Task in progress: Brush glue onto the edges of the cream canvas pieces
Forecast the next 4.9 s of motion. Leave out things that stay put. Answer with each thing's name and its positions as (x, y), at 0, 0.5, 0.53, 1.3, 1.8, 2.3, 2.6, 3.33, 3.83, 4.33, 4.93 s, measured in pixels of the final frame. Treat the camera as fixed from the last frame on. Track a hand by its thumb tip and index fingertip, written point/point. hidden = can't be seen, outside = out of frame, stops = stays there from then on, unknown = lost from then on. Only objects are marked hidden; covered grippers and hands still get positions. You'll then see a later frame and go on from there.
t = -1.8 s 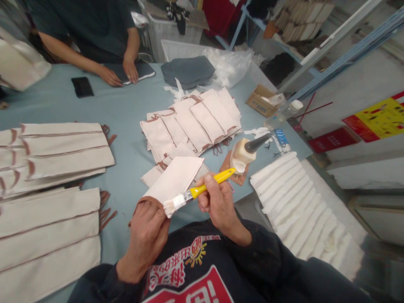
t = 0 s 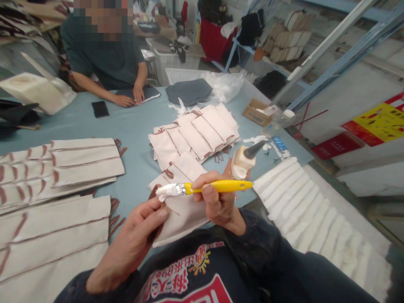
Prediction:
yellow-handled glue brush: (202, 188) (212, 189) (214, 189) (196, 174) (200, 161) (200, 213) (200, 206) (201, 205) (207, 205) (202, 212) (203, 181)
cream canvas piece with brown trim: (183, 212) (180, 218) (179, 219) (172, 210) (176, 202) (172, 201) (171, 197) (173, 197) (172, 221) (169, 221) (175, 211)
left hand: (176, 210)/(182, 202) (170, 215)/(178, 203) (170, 214)/(177, 203) (166, 206)/(173, 203) (169, 225)/(177, 233) (164, 220)/(166, 232) (164, 215)/(170, 224) (166, 215)/(173, 221) (167, 218)/(175, 204) (167, 216)/(173, 208) (170, 209)/(176, 199)
right hand: (205, 188)/(193, 191) (215, 196)/(199, 192) (220, 196)/(202, 193) (192, 172)/(185, 171) (201, 158)/(195, 160) (200, 206)/(190, 213) (207, 195)/(195, 204) (209, 191)/(197, 204) (209, 197)/(196, 205) (196, 209)/(188, 210) (198, 184)/(189, 180)

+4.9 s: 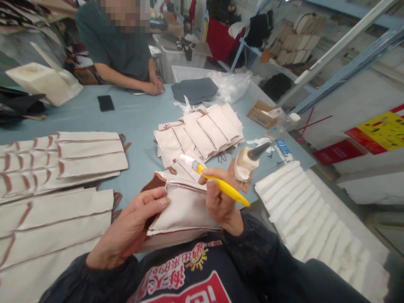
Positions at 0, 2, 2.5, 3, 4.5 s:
yellow-handled glue brush: (211, 178) (204, 210) (210, 191) (199, 202) (207, 194)
cream canvas piece with brown trim: (183, 206) (170, 210) (174, 204) (168, 201) (187, 222)
left hand: (178, 205)/(182, 195) (165, 223)/(174, 228) (164, 219)/(173, 222) (165, 218)/(173, 224) (176, 216)/(177, 207)
right hand: (206, 181)/(197, 177) (206, 201)/(194, 212) (212, 184)/(200, 195) (205, 190)/(194, 202) (201, 198)/(192, 201)

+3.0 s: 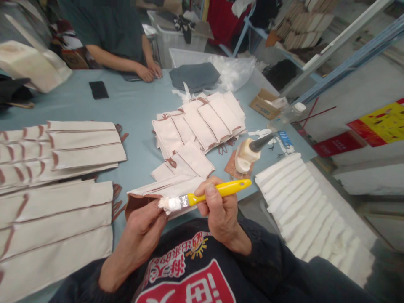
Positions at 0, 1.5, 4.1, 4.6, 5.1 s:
yellow-handled glue brush: (203, 195) (212, 188) hidden (211, 229) (211, 212)
cream canvas piece with brown trim: (169, 194) (190, 215) (177, 198) stops
left hand: (167, 210)/(175, 216) (179, 210)/(179, 200) (161, 216)/(159, 240) stops
right hand: (210, 183)/(198, 196) (206, 192)/(195, 195) unknown

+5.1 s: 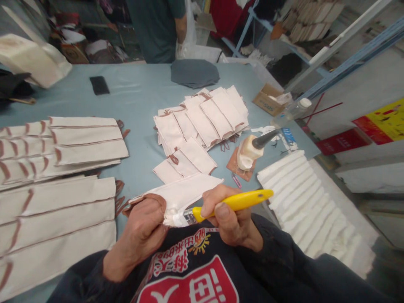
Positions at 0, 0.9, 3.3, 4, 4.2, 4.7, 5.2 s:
yellow-handled glue brush: (215, 208) (221, 181) (205, 174) (243, 173) (246, 166) (202, 160) (201, 154)
cream canvas piece with brown trim: (180, 195) (189, 203) (102, 143) stops
cream canvas piece with brown trim: (186, 162) (186, 162) (186, 162) (204, 159) (233, 150) hidden hidden
left hand: (162, 211)/(160, 235) (175, 200)/(182, 197) (82, 160)/(80, 154) (173, 164)/(170, 160) (173, 163)/(175, 170) (155, 180)/(164, 177) (148, 186)/(157, 196)
right hand: (214, 208)/(196, 217) (213, 178)/(201, 181) (204, 165)/(203, 173) (248, 164)/(237, 171) (252, 162)/(239, 166) (194, 158)/(191, 157) (189, 153)/(193, 159)

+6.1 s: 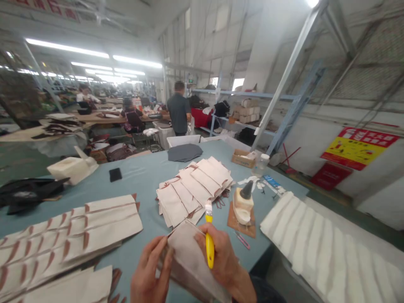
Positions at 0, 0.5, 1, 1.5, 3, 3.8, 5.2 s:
yellow-handled glue brush: (209, 236) (209, 233) (204, 241) (199, 232) (199, 251) (191, 232) (190, 228)
cream canvas piece with brown trim: (193, 261) (196, 261) (172, 241) (175, 259) (174, 261) (168, 246) (179, 239)
right hand: (196, 235)/(198, 245) (196, 234)/(198, 238) (189, 251)/(191, 237) (186, 242)/(182, 239) (188, 262)/(186, 262) (179, 245)/(179, 245) (181, 238)/(182, 244)

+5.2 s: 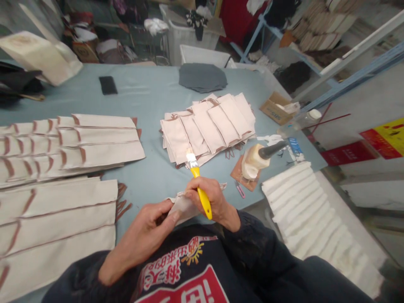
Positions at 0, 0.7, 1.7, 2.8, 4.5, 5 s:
yellow-handled glue brush: (198, 183) (197, 186) (216, 225) (242, 186) (214, 152) (235, 183)
cream canvas piece with brown trim: (186, 206) (175, 208) (175, 191) (171, 186) (101, 137) (101, 137)
cream canvas piece with brown trim: hidden hidden hidden hidden (195, 160) (210, 192)
left hand: (179, 214)/(175, 228) (186, 209)/(183, 225) (170, 209)/(174, 221) (142, 185)/(149, 171) (194, 238)/(202, 239) (195, 188)/(195, 184)
right hand: (185, 192)/(186, 196) (188, 200)/(183, 194) (211, 231)/(206, 239) (248, 184)/(237, 189) (213, 160)/(207, 164) (230, 189)/(227, 200)

